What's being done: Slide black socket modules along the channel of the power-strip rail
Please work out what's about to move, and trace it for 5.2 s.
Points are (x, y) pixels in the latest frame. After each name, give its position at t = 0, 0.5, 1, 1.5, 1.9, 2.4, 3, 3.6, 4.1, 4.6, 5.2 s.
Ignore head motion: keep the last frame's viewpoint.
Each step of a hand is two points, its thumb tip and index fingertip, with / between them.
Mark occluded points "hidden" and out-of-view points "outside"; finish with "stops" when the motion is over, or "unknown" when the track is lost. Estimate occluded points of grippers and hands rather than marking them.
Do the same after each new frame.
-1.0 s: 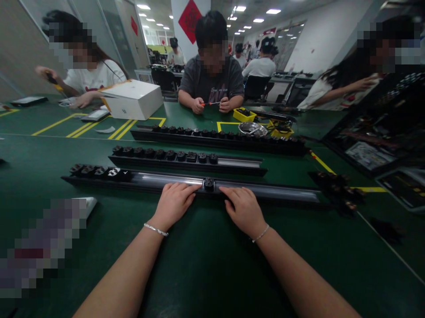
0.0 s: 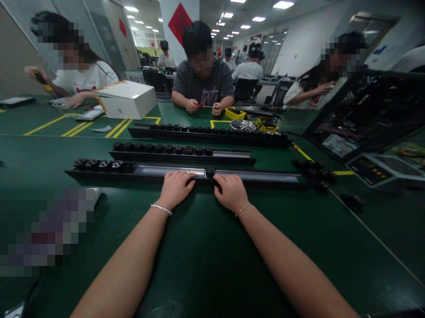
black socket module: (210, 172) (213, 172) (214, 172) (213, 171) (214, 172) (216, 171) (219, 172) (223, 172) (225, 171) (227, 172) (230, 172)
right hand: (217, 187)/(213, 178) (218, 187)/(215, 178) (221, 185)/(217, 178) (220, 182)/(216, 177) (220, 183)/(217, 177) (223, 183)/(218, 177) (225, 183)/(221, 177) (226, 183)/(225, 176) (228, 181)/(227, 176) (230, 180)/(229, 177) (225, 171)/(227, 168)

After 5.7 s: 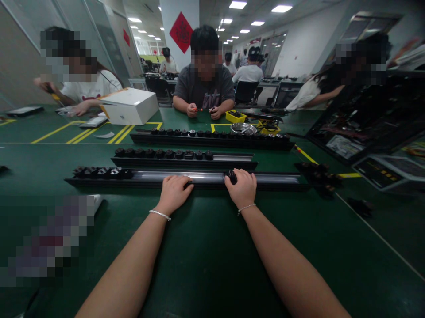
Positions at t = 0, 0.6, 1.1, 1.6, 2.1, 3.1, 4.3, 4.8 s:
black socket module: (232, 177) (236, 177) (237, 176) (239, 176) (241, 177) (244, 176) (248, 176) (250, 177)
right hand: (228, 176)/(231, 171) (232, 176)/(234, 172) (233, 176)/(236, 171) (235, 176)/(239, 171) (237, 176)/(241, 171) (241, 176)/(243, 171) (243, 175)/(247, 171) (245, 175)/(249, 171)

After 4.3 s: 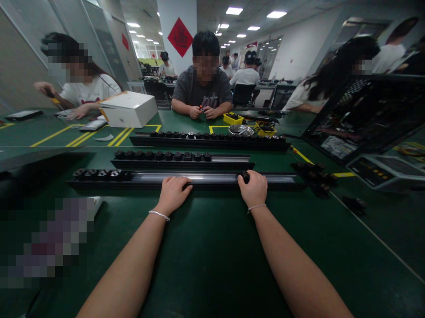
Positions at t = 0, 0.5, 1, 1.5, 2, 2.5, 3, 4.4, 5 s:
black socket module: (246, 177) (247, 177) (248, 177) (250, 177) (251, 177) (255, 177) (257, 177) (263, 177) (264, 177)
right hand: (241, 176)/(245, 172) (242, 176)/(247, 172) (243, 176)/(247, 172) (245, 176)/(249, 173) (245, 176)/(248, 174) (250, 176)/(253, 173) (252, 176)/(255, 173) (257, 176)/(261, 173) (259, 177)/(263, 173)

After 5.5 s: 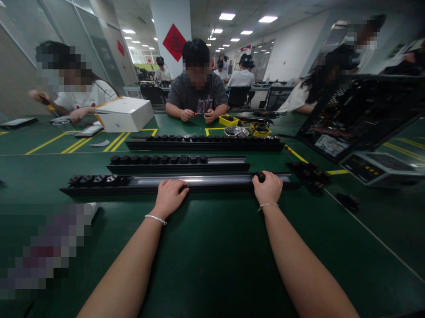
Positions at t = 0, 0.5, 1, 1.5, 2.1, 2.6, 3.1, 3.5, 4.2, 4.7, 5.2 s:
black socket module: (261, 177) (263, 177) (265, 177) (268, 176) (271, 177) (275, 177) (278, 177) (280, 177) (284, 177) (288, 178) (291, 178)
right hand: (257, 177)/(259, 173) (258, 176)/(261, 174) (260, 176)/(263, 174) (263, 176)/(266, 174) (265, 177)/(269, 172) (269, 176)/(273, 172) (272, 176)/(275, 173) (274, 176)/(278, 174) (278, 176)/(280, 174) (281, 176)/(285, 173) (283, 176)/(288, 174)

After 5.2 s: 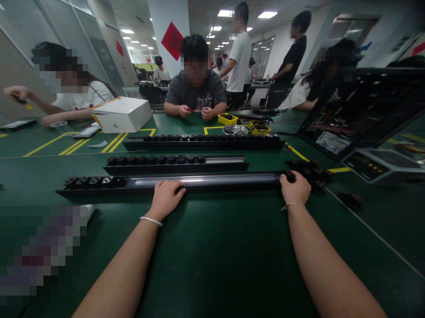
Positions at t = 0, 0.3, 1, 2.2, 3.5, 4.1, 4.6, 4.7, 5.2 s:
black socket module: (290, 177) (291, 176) (297, 176) (309, 177) (334, 183) hidden hidden hidden hidden
black socket module: (119, 182) (119, 182) (119, 182) (119, 182) (119, 182) hidden hidden hidden (109, 182)
left hand: (184, 189)/(184, 186) (184, 189)/(184, 186) (184, 189)/(184, 186) (183, 189)/(182, 186) (176, 184)/(177, 180) (124, 181)/(111, 171) (121, 182)/(115, 173) stops
right hand: (283, 175)/(288, 172) (282, 175)/(288, 173) (288, 175)/(294, 173) (300, 174)/(307, 173) (326, 185)/(329, 181) (267, 177)/(265, 169) (254, 177)/(252, 170) stops

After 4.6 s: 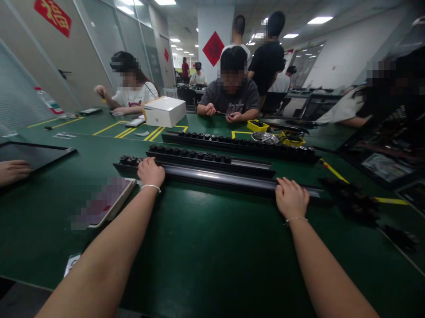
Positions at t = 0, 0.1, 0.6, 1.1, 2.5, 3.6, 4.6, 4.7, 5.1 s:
black socket module: hidden hidden (150, 164) (150, 163) (157, 166) (159, 166) (162, 166) stops
left hand: (158, 166)/(154, 158) (157, 166)/(154, 159) (156, 164)/(152, 158) (155, 163)/(151, 157) (158, 166)/(151, 161) (164, 167)/(158, 162) (167, 167)/(163, 162) stops

